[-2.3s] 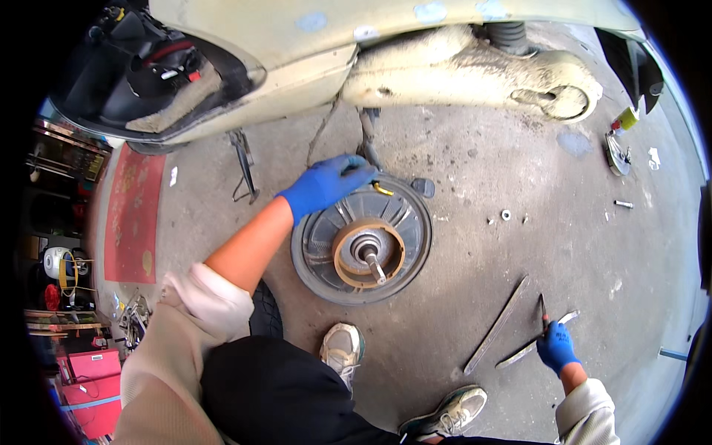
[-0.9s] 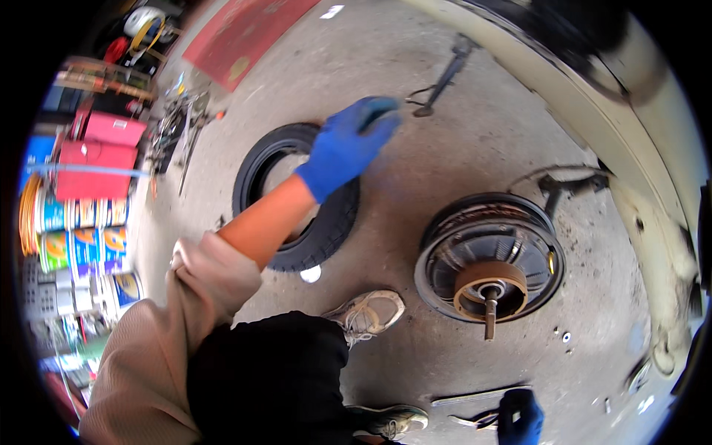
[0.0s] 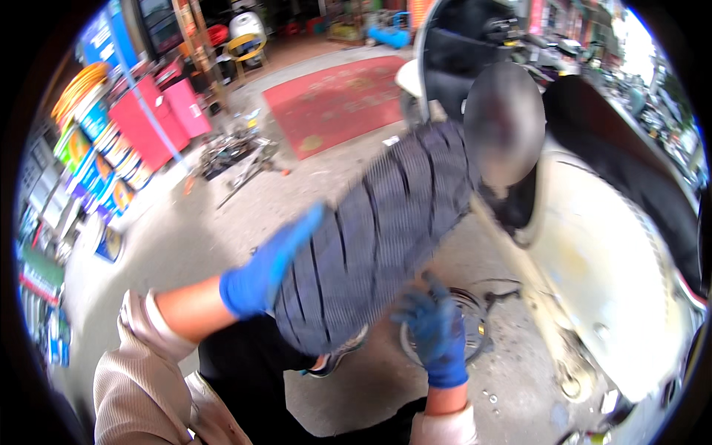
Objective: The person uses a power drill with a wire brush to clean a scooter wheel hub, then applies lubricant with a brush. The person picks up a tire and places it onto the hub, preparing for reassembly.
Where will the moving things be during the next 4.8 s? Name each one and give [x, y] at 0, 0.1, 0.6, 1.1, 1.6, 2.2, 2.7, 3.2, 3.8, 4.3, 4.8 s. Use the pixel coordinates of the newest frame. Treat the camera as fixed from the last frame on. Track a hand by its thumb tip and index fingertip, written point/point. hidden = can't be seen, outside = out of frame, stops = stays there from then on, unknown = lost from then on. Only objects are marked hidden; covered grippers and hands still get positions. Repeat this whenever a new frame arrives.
black rubber tire: [373, 236] [427, 294] [459, 374] [431, 341] [494, 389] [462, 396] [452, 382] [447, 413] [452, 429] [456, 418] [450, 420]
left hand: [317, 276]/[326, 225] [341, 328]/[362, 289] [450, 411]/[459, 422] [421, 399]/[450, 379] [409, 421]/[435, 404] [505, 367]/[520, 342] [478, 366]/[502, 355] [491, 382]/[506, 376] [495, 375]/[502, 379] [476, 398]/[477, 374] [474, 392]/[472, 379]
right hand: [449, 303]/[428, 280] [517, 274]/[474, 244] [486, 391]/[484, 369] [452, 380]/[459, 346] outside/[565, 390] outside/[476, 403] [451, 444]/[480, 410] [466, 416]/[459, 403] [497, 428]/[518, 421] outside [597, 434]/[601, 428]

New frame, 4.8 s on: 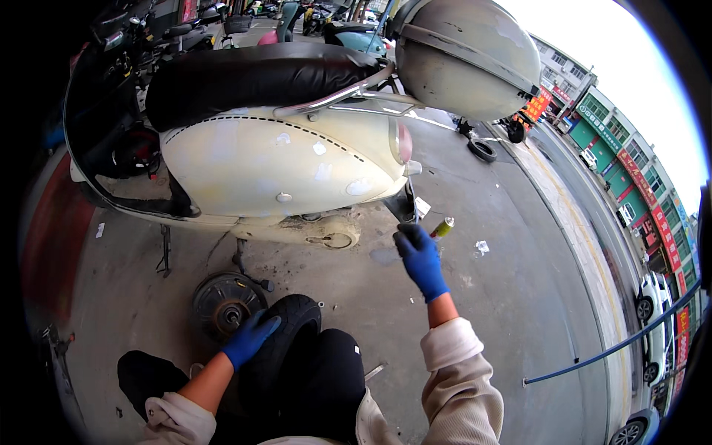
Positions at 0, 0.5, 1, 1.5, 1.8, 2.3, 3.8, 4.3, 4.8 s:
black rubber tire: [280, 350] [264, 360] [261, 349] [306, 336] [326, 343] [341, 335] [340, 330] [340, 329] [285, 319]
metal scooter wheel hub: [229, 308] [229, 308] [229, 308] [229, 308] [228, 305] [233, 304] [242, 307] [244, 309] [234, 318]
left hand: [274, 320]/[271, 313] [262, 316]/[265, 321] [198, 255]/[198, 256] [214, 257]/[212, 250] [215, 254]/[213, 250] [215, 258]/[205, 257] [226, 276]/[209, 269] [233, 290]/[209, 280] [214, 311]/[201, 296]
right hand: [398, 237]/[400, 230] [278, 317]/[276, 300] [296, 303]/[292, 296] [375, 318]/[369, 316] [396, 337]/[386, 338] [388, 330]/[389, 334] [384, 343]/[388, 324] [388, 341]/[390, 324] [325, 311]/[316, 304]

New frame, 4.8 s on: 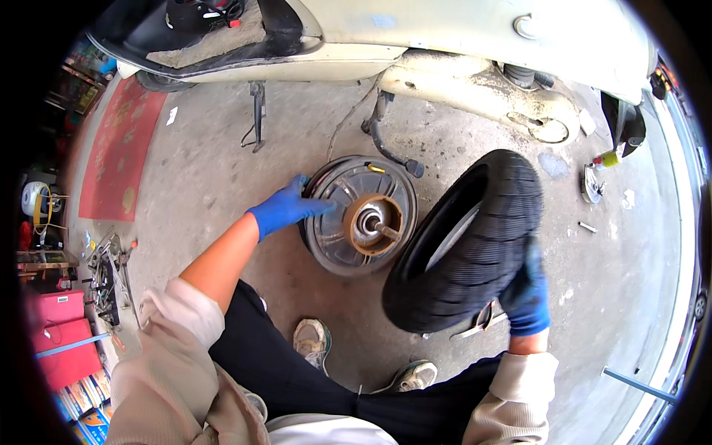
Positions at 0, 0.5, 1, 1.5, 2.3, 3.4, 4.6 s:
black rubber tire: [462, 241] [366, 229] [348, 232] [351, 232] [340, 246] [348, 230] [363, 233]
metal scooter wheel hub: [358, 216] [348, 233] [348, 233] [348, 233] [340, 243] [347, 231] [369, 233]
curved metal tire lever: [483, 326] [483, 326] [483, 326] [483, 326] [483, 326] [496, 321] [292, 305]
left hand: [329, 206]/[309, 181] [328, 192]/[318, 148] [297, 187]/[290, 156] [299, 169]/[289, 155] [289, 200]/[278, 176] [291, 169]/[281, 158] [215, 103]/[283, 123]
right hand: [528, 244]/[507, 225] [291, 260]/[310, 245] [449, 204]/[429, 207] [459, 188]/[451, 210] [450, 211]/[437, 232] [487, 307]/[482, 322] [333, 290]/[324, 294]

